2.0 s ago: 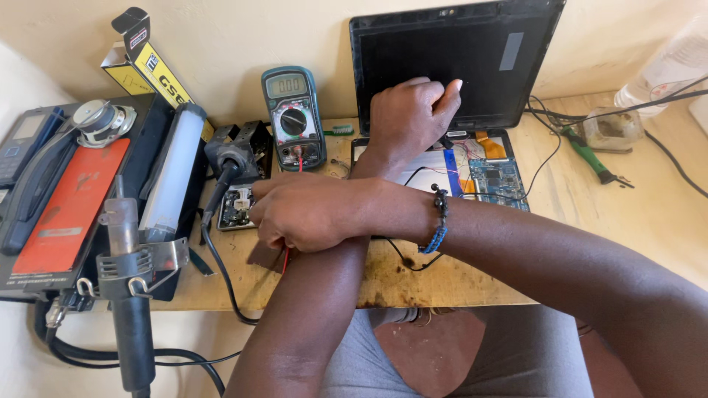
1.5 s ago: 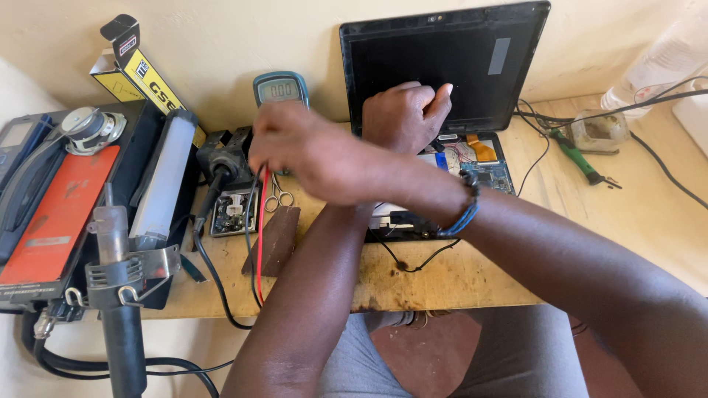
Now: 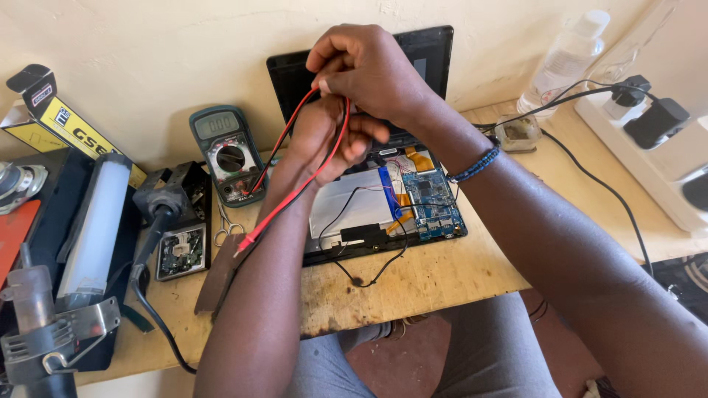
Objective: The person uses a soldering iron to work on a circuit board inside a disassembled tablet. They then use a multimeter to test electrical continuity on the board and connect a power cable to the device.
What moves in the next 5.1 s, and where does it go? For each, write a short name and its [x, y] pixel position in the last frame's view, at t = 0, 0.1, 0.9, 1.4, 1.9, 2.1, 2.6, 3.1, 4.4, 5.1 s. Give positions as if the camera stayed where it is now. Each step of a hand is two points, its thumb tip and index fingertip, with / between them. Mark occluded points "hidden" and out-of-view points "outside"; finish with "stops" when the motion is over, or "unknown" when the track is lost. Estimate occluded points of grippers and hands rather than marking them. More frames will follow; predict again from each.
red multimeter probe with lead: [257, 231] [262, 230] [336, 240] [345, 225] [356, 176] [403, 134] [404, 135] [414, 129] [419, 126] [418, 125]
black multimeter probe with lead: [226, 290] [228, 286] [230, 295] [230, 297] [255, 258] [303, 214] [359, 147] [377, 122] [391, 145] [396, 146]
left hand: [348, 90]/[377, 110] [346, 90]/[370, 107] [277, 73]/[303, 70] [255, 60]/[280, 56] [293, 53]/[324, 60] [338, 67]/[372, 100] [337, 59]/[356, 82] [384, 113]/[385, 100] [402, 165]/[397, 161] [408, 167]/[404, 162]
right hand: [320, 81]/[313, 68] [321, 80]/[318, 70] [318, 176]/[342, 191] [327, 174]/[335, 187] [349, 125]/[355, 136] [381, 74]/[382, 88] [377, 87]/[375, 100] [381, 132]/[378, 138] [407, 133]/[407, 130] [406, 134]/[407, 132]

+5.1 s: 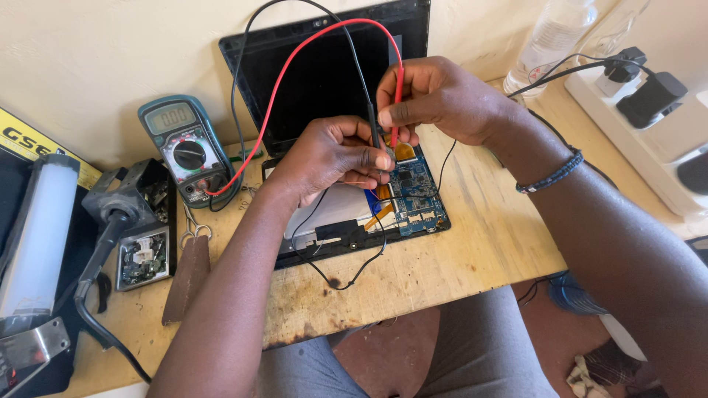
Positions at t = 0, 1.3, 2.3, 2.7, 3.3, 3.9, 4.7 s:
red multimeter probe with lead: [397, 107] [397, 109] [386, 136] [382, 145] [382, 148] [383, 113] [377, 158]
black multimeter probe with lead: [374, 130] [369, 131] [361, 127] [362, 125] [361, 123] stops
left hand: [388, 154]/[384, 148] [381, 151]/[379, 147] [369, 150]/[371, 147] stops
right hand: [385, 117]/[385, 114] [385, 121]/[385, 117] [381, 160]/[375, 149] [380, 168]/[374, 157] [379, 173]/[372, 162] [365, 140]/[370, 128] [363, 183]/[352, 169]

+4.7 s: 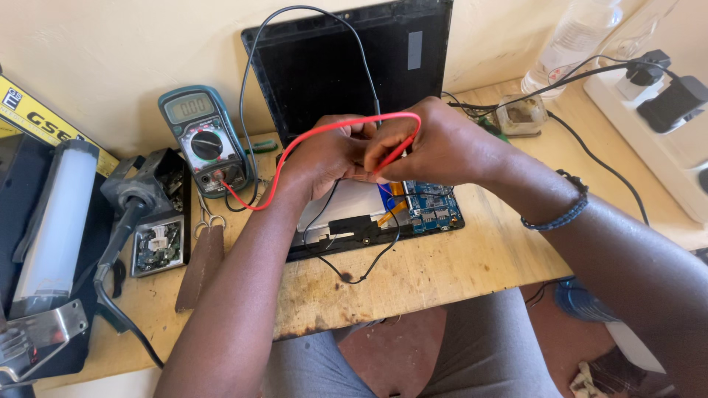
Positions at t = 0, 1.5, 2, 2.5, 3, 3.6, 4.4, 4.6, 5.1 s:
red multimeter probe with lead: [395, 154] [402, 172] [398, 177] [400, 168] [399, 175] [403, 147] [396, 143] [397, 147] [397, 149]
black multimeter probe with lead: [378, 115] [375, 123] [373, 123] [375, 122] [376, 122] [373, 127] stops
thin black power cable: [361, 280] [360, 281] [360, 281] [361, 282] [368, 290] stops
right hand: [380, 179]/[369, 165] [376, 189]/[381, 173] [377, 186]/[378, 174] [379, 185]/[382, 172] [382, 192]/[383, 180] [389, 192]/[390, 177] [392, 177]/[379, 164] [394, 175]/[384, 166] [388, 172]/[386, 166]

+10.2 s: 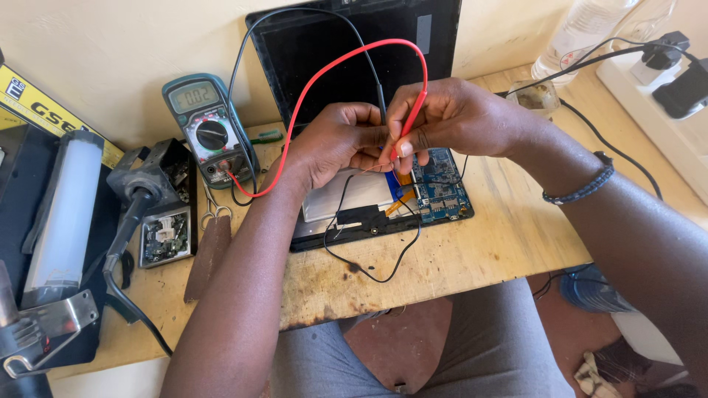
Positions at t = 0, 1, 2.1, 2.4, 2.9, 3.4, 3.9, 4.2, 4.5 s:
red multimeter probe with lead: [409, 123] [408, 120] [415, 108] [415, 106] [415, 105] [414, 107] [421, 129] stops
right hand: [400, 143]/[394, 137] [399, 138]/[396, 135] [405, 132]/[401, 124] [406, 130]/[401, 120] [406, 128]/[401, 119] [406, 129]/[401, 119] [406, 160]/[405, 146] [405, 161]/[406, 150] [404, 153]/[401, 143]

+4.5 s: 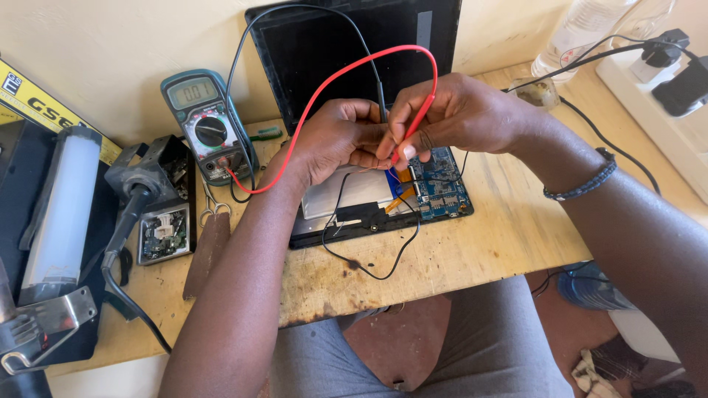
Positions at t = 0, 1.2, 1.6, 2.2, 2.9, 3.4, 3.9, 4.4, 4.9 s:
red multimeter probe with lead: [414, 126] [407, 123] [408, 121] [410, 121] [425, 89] [431, 101] stops
black multimeter probe with lead: [383, 108] [382, 109] [381, 108] [382, 108] [383, 108] [370, 122] [350, 141] [366, 141] [364, 141]
left hand: [390, 125]/[392, 128] [391, 127]/[390, 130] [390, 126]/[390, 129] [390, 126]/[390, 129] [395, 124]/[393, 126] [387, 137]/[388, 135] [369, 153]/[363, 162] [385, 151]/[381, 158] [384, 144]/[381, 153]
right hand: [401, 152]/[398, 143] [397, 139]/[391, 136] [399, 141]/[391, 136] [400, 142]/[392, 136] [411, 114]/[409, 105] [417, 120]/[409, 124] stops

